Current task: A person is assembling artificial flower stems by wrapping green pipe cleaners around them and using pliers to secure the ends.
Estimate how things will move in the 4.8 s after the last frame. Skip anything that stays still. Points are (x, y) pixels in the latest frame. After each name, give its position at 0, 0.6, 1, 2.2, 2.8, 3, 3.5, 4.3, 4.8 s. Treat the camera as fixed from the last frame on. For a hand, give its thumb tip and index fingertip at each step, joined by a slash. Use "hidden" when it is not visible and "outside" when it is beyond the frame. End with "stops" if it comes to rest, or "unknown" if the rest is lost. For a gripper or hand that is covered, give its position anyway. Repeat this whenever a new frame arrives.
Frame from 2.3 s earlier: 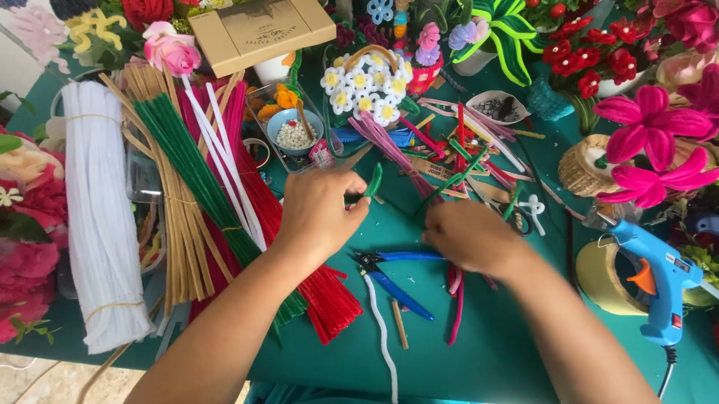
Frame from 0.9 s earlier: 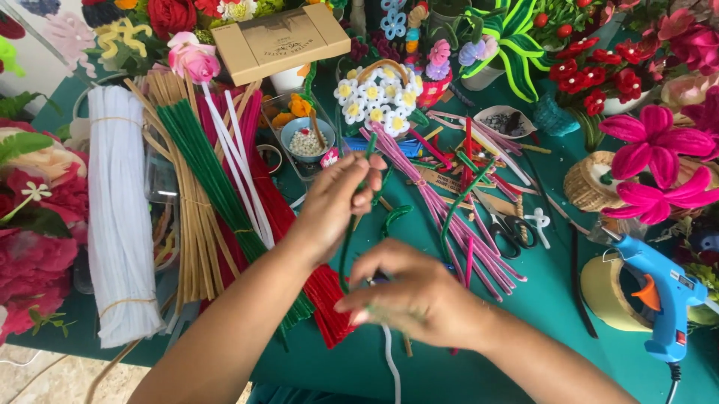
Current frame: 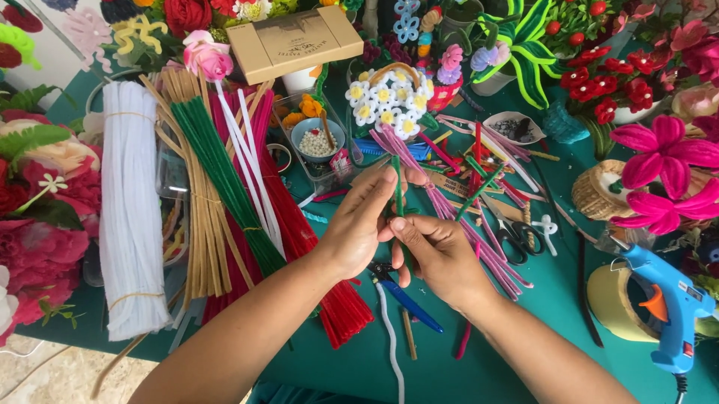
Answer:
blue-handled cutting pliers: (395, 285) (395, 285) (395, 285) (395, 285) (405, 259) (416, 250) (425, 233) (420, 241) (394, 281)
green pipe cleaner: (400, 202) (376, 202) (365, 202) (353, 161) (317, 138) (316, 137) (343, 149) (348, 155) (357, 201)
left hand: (394, 169)/(428, 170) (352, 155)/(373, 170) (327, 151)/(339, 160) (379, 155)/(396, 163) (334, 128)/(360, 124) (326, 125)/(354, 125) (363, 145)/(386, 146) (378, 161)/(397, 158) (373, 215)/(367, 212)
right hand: (397, 219)/(386, 252) (389, 222)/(379, 239) (381, 226)/(372, 238) (400, 239)/(403, 223) (408, 291)/(413, 249) (416, 269)/(405, 231) (417, 247)/(406, 200) (407, 257)/(408, 220) (394, 303)/(405, 254)

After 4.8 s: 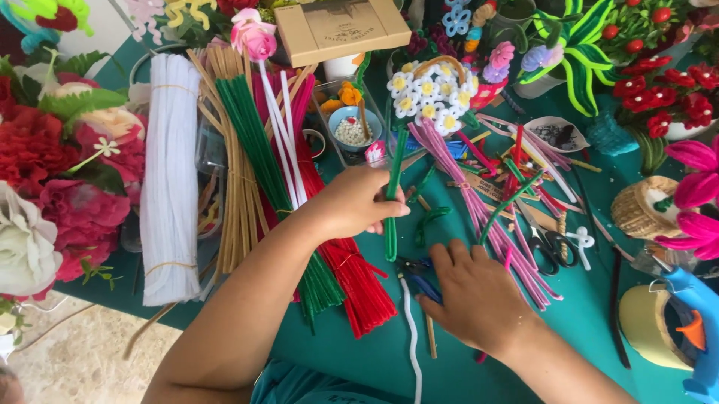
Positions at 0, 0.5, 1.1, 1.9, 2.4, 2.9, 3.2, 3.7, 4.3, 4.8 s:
green pipe cleaner: (393, 193) (382, 209) stops
green pipe cleaner: hidden hidden hidden (350, 286) (366, 274) (387, 260) (403, 248) (436, 228) (439, 218) (441, 223)
left hand: (407, 209)/(400, 206) (353, 153)/(356, 169) (284, 226)/(287, 205) (297, 233)/(288, 200) (297, 232)/(290, 202) (390, 196)/(408, 160) (449, 153)/(408, 111) (421, 161)/(449, 174) (441, 179)/(474, 179) (442, 184)/(472, 184)
right hand: (416, 299)/(431, 251) (423, 262)/(422, 262) (315, 265)/(321, 266) (373, 312)/(390, 327) unknown

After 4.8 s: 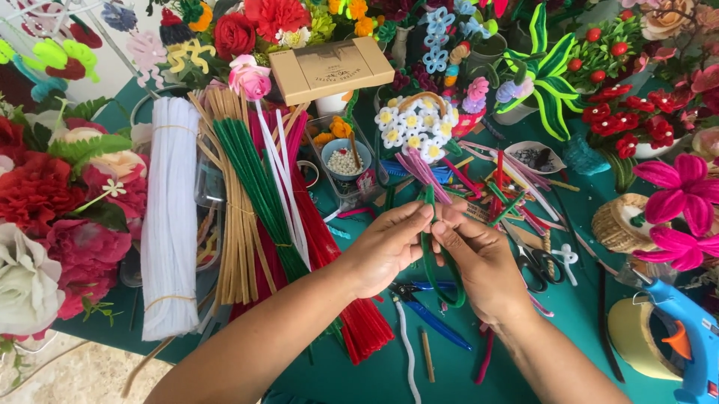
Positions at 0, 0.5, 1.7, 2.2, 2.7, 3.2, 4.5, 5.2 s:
blue-handled cutting pliers: (418, 301) (418, 301) (418, 301) (417, 303) (428, 291) (455, 271) (418, 304) (420, 307)
green pipe cleaner: (430, 245) (382, 197) (392, 176) (367, 158) (327, 139) (400, 183) (409, 186) (452, 231)
left hand: (430, 209)/(457, 208) (359, 162)/(378, 171) (417, 198)/(428, 191) (391, 175)/(404, 165) (345, 146)/(357, 141) (413, 199)/(429, 200) (421, 214)/(435, 207) (441, 253)/(441, 266)
right hand: (435, 222)/(425, 231) (414, 251)/(395, 255) (431, 229)/(422, 224) (432, 343)/(430, 278) (434, 318)/(438, 270) (446, 291)/(448, 245) (421, 310)/(429, 277) (470, 238)/(465, 235)

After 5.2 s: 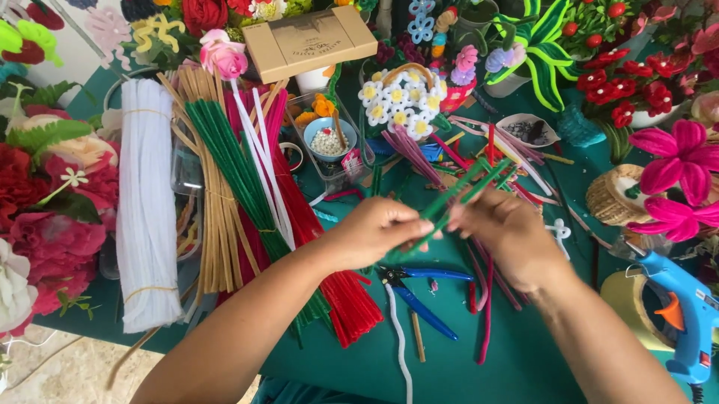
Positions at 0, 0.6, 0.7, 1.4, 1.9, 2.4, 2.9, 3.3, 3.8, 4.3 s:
green pipe cleaner: (438, 209) (416, 235) (408, 229) (417, 199) (416, 205) (412, 198) (368, 166) (365, 168) (362, 166) (364, 174)
cut green pipe cleaner piece: (477, 189) (440, 169) (440, 169) (440, 169) (440, 169) (440, 169) (440, 169) (440, 169) (442, 177) (380, 206)
left hand: (427, 231)/(428, 245) (412, 184)/(424, 167) (411, 184)/(421, 163) (412, 184)/(427, 163) (418, 187)/(430, 168) (410, 184)/(420, 169) (359, 146)/(368, 124) (359, 148)/(369, 130) (383, 163)/(388, 144) (392, 164)/(404, 155)
right hand: (457, 215)/(452, 212) (412, 244)/(410, 242) (409, 245)/(403, 239) (422, 213)/(419, 225) (416, 217)/(417, 229) (419, 223)/(419, 226) (381, 256)/(377, 246) (385, 215)/(385, 209) (449, 186)/(454, 182) (416, 213)/(394, 206)

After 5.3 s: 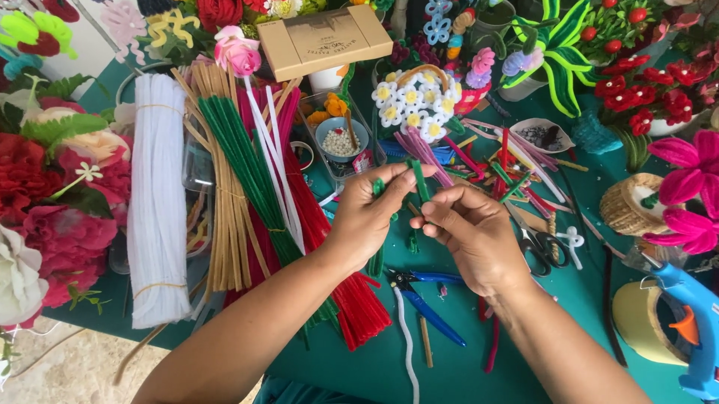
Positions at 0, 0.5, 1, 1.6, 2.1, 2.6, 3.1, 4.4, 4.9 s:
green pipe cleaner: (379, 189) (376, 190) (370, 188) (387, 179) (424, 171) (435, 184) (450, 174) (412, 116) (444, 136)
cut green pipe cleaner piece: (420, 184) (422, 182) (413, 180) (449, 169) (484, 165) (501, 162) (475, 174) (412, 116) (457, 133)
cut green pipe cleaner piece: hidden hidden hidden hidden hidden hidden hidden (426, 201) (465, 167)
left hand: (421, 169)/(435, 163) (431, 173)/(438, 171) (421, 173)/(427, 170) (450, 167)/(450, 165) (472, 161)/(473, 160) (432, 149)/(463, 132) (424, 131)/(483, 120) (411, 120)/(428, 109) (445, 148)/(444, 140)
right hand: (424, 209)/(426, 206) (424, 206)/(425, 205) (420, 207)/(408, 225) (448, 196)/(449, 186) (467, 194)/(471, 181) (503, 188)/(509, 172) (468, 192)/(477, 179) (458, 213)/(447, 203) (485, 193)/(471, 215)

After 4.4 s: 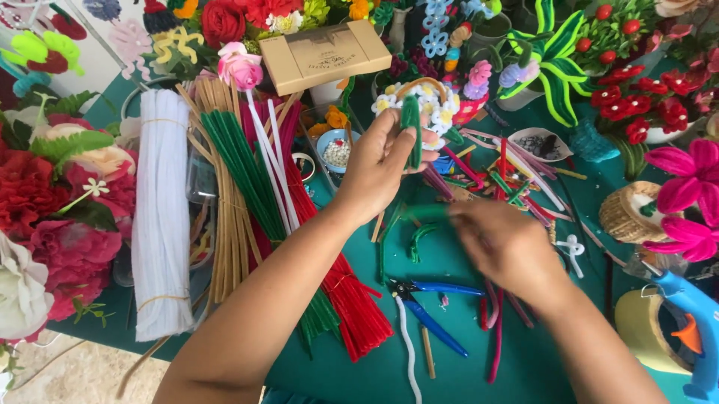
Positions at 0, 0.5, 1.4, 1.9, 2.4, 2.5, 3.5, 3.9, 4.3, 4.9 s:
green pipe cleaner: (411, 129) (443, 149) (469, 167) (484, 189) (501, 193) (496, 193) (484, 199) (489, 204) (487, 202) (461, 202)
cut green pipe cleaner piece: (411, 132) (443, 149) (469, 167) (484, 189) (501, 193) (496, 193) (484, 199) (489, 204) (487, 202) (461, 202)
cut green pipe cleaner piece: (427, 212) (464, 179) (477, 186) (485, 210) (506, 234) (502, 229) (489, 217) (498, 227) (507, 246) (511, 224)
left hand: (410, 133)/(427, 122) (444, 160)/(443, 152) (461, 197)/(465, 188) (470, 216)/(481, 203) (487, 218)/(495, 204) (497, 218)/(505, 212) (497, 230)/(500, 231) (498, 229)/(497, 229) (487, 210)/(491, 220) (470, 196)/(481, 196)
right hand: (458, 224)/(447, 214) (485, 204)/(471, 226) (488, 194)/(475, 205) (494, 186)/(482, 188) (500, 182)/(491, 186) (493, 183)/(486, 187) (490, 193)/(479, 199) (500, 187)/(490, 196) (505, 187)/(486, 188) (483, 209)/(481, 199)

